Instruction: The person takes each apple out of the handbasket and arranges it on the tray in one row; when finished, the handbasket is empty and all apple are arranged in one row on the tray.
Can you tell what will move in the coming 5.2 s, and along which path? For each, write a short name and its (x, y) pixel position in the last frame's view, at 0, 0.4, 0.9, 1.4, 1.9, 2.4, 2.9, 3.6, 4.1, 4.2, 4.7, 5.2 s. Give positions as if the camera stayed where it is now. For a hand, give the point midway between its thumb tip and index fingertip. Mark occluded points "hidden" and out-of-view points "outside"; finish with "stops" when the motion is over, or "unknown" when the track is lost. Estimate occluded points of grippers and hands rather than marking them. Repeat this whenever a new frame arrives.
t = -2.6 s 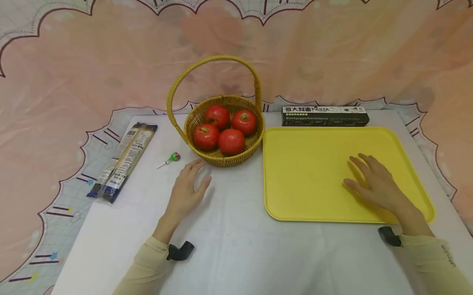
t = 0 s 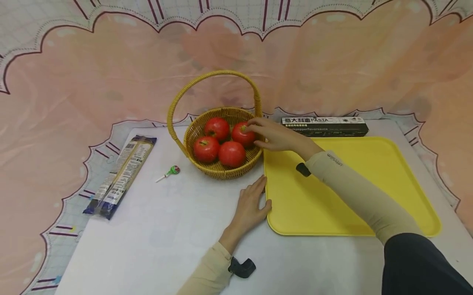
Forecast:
red apple: (243, 134) (243, 134) (241, 134) (239, 135) (240, 134) (243, 135) (256, 142) (275, 150) (282, 149) (283, 151) (288, 150) (288, 153)
right hand: (245, 139) (236, 139) (233, 140) (230, 142) (229, 139) (233, 137) (247, 144) (266, 150) (272, 148) (272, 149) (277, 148) (277, 152)

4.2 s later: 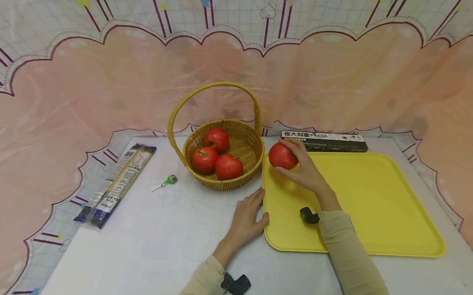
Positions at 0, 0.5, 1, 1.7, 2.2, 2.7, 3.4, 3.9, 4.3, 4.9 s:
red apple: (283, 157) (288, 156) (288, 161) (289, 166) stops
right hand: (272, 156) (277, 155) (277, 160) (277, 164) (276, 166) (275, 167) (275, 164) (273, 159) (266, 158) (256, 158)

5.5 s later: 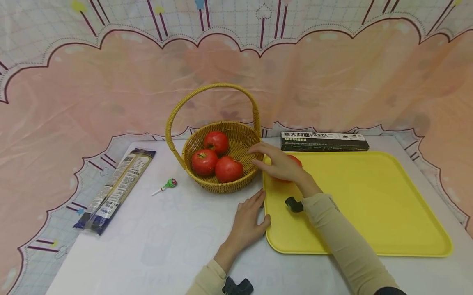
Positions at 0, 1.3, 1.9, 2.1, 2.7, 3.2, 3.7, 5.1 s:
red apple: (229, 170) (229, 170) (229, 170) (229, 169) (230, 162) (233, 161) (242, 159) (281, 161)
right hand: (245, 160) (221, 163) (219, 167) (219, 167) (221, 160) (226, 159) (236, 157) (272, 160)

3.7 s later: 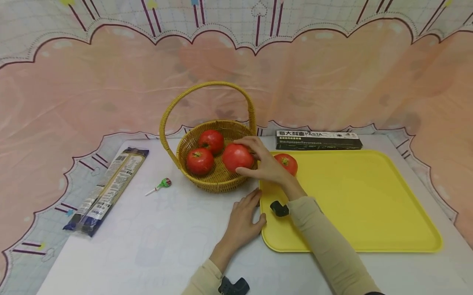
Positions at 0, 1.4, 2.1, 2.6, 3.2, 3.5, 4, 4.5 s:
red apple: (238, 158) (276, 161) (289, 157) (294, 158) (300, 157) (301, 157) (305, 156) (309, 158)
right hand: (231, 156) (268, 159) (279, 155) (284, 155) (288, 155) (289, 155) (294, 155) (296, 156)

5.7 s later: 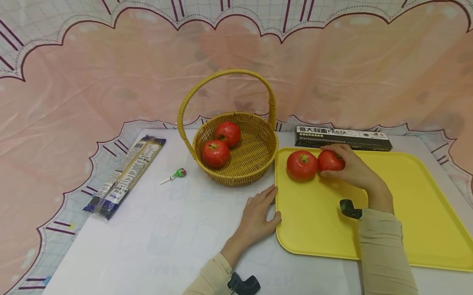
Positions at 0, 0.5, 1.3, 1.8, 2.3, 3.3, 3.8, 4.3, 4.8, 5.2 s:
right hand: (316, 161) (315, 163) (315, 159) (314, 159) (312, 148) (253, 143) (235, 141) (227, 138) stops

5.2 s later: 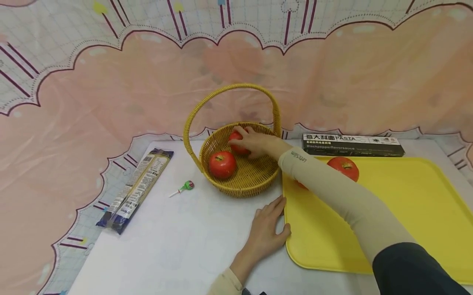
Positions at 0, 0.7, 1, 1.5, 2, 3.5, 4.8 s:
red apple: (240, 143) (241, 144) (243, 146) (247, 147) (250, 147) (270, 147) (303, 155)
right hand: (233, 151) (233, 154) (235, 153) (237, 150) (240, 149) (258, 145) (296, 152)

